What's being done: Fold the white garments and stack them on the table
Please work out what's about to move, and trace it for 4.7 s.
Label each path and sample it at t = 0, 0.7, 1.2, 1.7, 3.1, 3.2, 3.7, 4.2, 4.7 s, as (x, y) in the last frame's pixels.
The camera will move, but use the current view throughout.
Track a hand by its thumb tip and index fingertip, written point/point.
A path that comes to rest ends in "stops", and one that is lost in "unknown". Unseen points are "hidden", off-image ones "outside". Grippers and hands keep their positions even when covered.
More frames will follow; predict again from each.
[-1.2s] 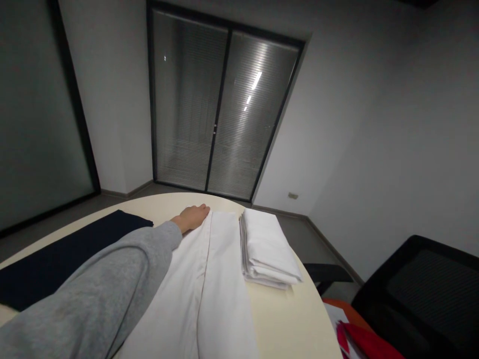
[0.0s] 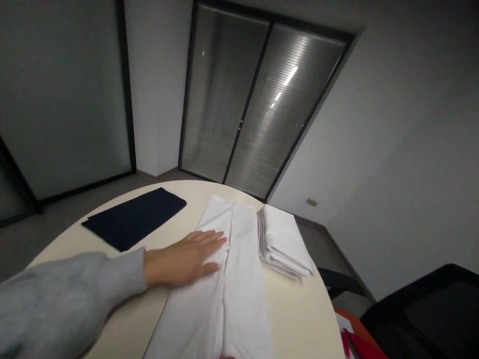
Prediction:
long white garment: (221, 284) (204, 283) (207, 271) (209, 260) (209, 258) (208, 259) (207, 263) (199, 274) (194, 299)
left hand: (217, 267)/(229, 241) (213, 266)/(218, 241) (205, 253)/(218, 236) (223, 217)/(222, 208) (219, 200)/(219, 203) (220, 200)/(220, 203) (221, 205)/(222, 204) (223, 233)/(226, 220) (210, 275)/(220, 243)

